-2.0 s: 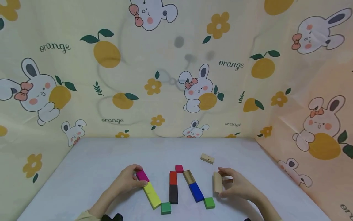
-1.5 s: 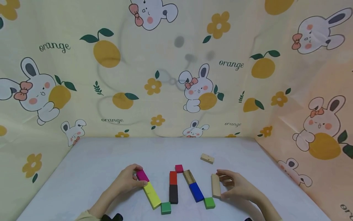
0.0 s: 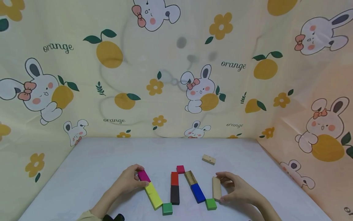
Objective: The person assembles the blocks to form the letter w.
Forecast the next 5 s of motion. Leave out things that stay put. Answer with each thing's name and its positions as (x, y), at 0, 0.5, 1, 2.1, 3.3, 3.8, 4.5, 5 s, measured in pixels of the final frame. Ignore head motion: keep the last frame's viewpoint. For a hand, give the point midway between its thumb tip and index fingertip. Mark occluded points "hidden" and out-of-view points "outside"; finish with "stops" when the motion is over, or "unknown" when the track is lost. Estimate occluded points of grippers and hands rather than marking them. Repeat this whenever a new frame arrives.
right hand: (221, 186) (221, 186) (221, 185) (221, 186) (216, 156) (213, 159) (211, 159) (211, 161)

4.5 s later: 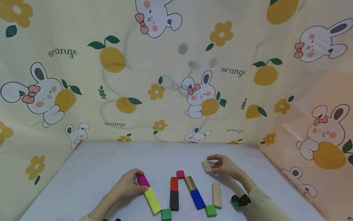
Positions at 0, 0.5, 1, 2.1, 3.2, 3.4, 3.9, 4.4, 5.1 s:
short wooden block with holes: (207, 167) (207, 167) (208, 166) (218, 175) stops
right hand: (211, 165) (211, 166) (213, 165) (222, 172) stops

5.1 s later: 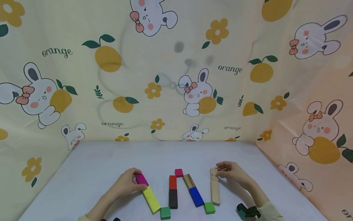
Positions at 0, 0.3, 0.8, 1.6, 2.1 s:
left hand: (148, 179) (148, 178) (146, 175) (138, 176) unknown

